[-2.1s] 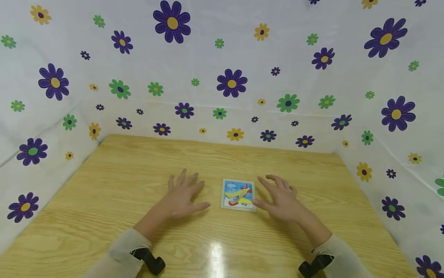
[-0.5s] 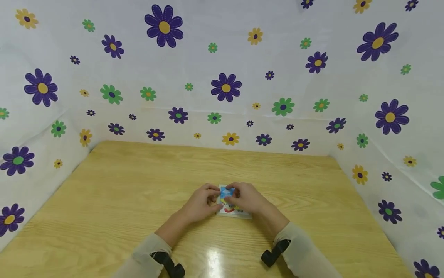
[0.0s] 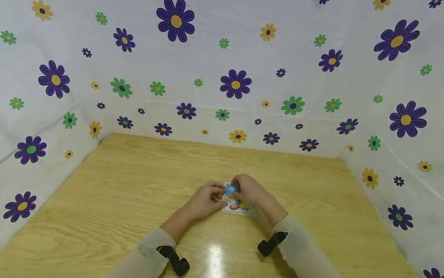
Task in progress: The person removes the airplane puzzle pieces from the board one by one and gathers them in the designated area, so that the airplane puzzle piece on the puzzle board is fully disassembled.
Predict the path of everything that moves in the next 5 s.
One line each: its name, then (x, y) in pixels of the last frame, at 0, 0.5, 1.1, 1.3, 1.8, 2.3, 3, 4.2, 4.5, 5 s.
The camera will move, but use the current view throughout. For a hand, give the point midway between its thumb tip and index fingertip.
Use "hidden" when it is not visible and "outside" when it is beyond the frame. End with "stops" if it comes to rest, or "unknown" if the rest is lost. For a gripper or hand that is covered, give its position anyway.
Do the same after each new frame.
blue puzzle piece with cloud: (230, 189) (233, 187) (236, 190) (244, 188) (265, 189) (264, 189) hidden (265, 191) stops
blue sky puzzle piece: (241, 189) (241, 189) (241, 189) (241, 189) (241, 189) (241, 189) (238, 189) (241, 188) (241, 187) (252, 188)
right hand: (231, 189) (232, 184) (238, 185) (248, 184) (263, 187) (262, 185) (237, 189) (235, 188) (239, 184) (253, 184)

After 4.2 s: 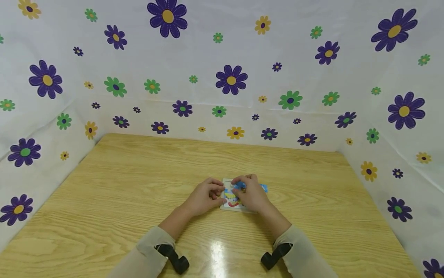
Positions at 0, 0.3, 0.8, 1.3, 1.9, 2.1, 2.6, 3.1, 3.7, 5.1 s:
blue sky puzzle piece: (239, 185) (239, 184) (251, 185) (270, 186) (275, 189) stops
puzzle piece with red airplane tail: (248, 188) (248, 188) (248, 188) (248, 188) (248, 188) (248, 188) (248, 188) (248, 188) (250, 187) (269, 186)
right hand: (233, 185) (237, 181) (251, 181) (268, 184) (275, 187) (275, 187) (257, 187) (243, 188) (244, 188) (268, 186)

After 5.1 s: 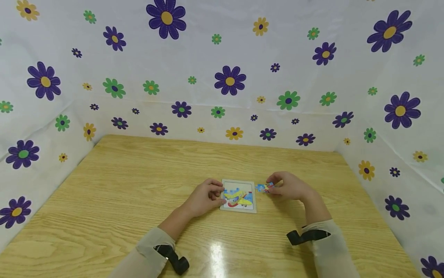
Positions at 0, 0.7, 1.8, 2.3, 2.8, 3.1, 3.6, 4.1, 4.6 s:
puzzle piece with red airplane tail: (268, 186) (287, 189) (292, 190) (293, 191) stops
right hand: (267, 186) (284, 190) (293, 189) (276, 183) (256, 183) (245, 187) (235, 193) (233, 191) (235, 187)

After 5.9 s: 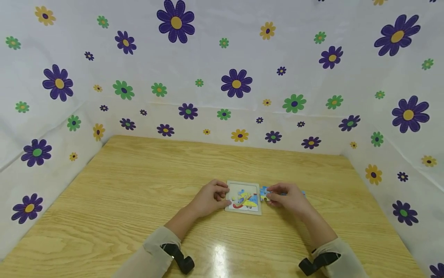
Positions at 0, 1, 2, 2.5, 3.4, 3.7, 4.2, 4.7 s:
puzzle piece with yellow fuselage: (243, 196) (243, 196) (243, 196) (243, 196) (248, 193) (249, 196) (255, 197) (272, 197)
right hand: (267, 191) (267, 196) (251, 193) (244, 192) (249, 190) (249, 188) (258, 193) (271, 194)

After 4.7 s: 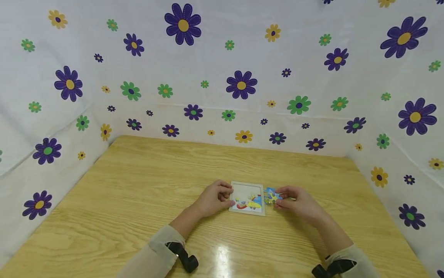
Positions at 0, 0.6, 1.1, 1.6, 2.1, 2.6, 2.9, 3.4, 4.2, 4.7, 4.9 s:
puzzle piece with yellow fuselage: (276, 198) (285, 200) (285, 201) (285, 202) hidden hidden hidden hidden hidden hidden hidden
blue and yellow puzzle piece: (257, 200) (257, 200) (257, 200) (257, 200) (257, 200) (257, 200) (257, 200) (257, 200) (259, 198) (267, 200) (272, 200)
right hand: (275, 195) (285, 199) (286, 200) (286, 200) (280, 198) (265, 196) (258, 195) (259, 196) (262, 195) (272, 196) (276, 196)

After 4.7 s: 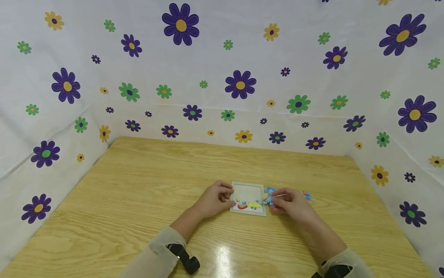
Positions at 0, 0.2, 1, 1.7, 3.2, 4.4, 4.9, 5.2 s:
blue and yellow puzzle piece: (268, 200) (273, 200) (297, 203) (306, 204) hidden (306, 206) stops
right hand: (272, 195) (277, 195) (300, 197) (307, 202) (288, 197) (247, 197) (240, 201) (239, 201)

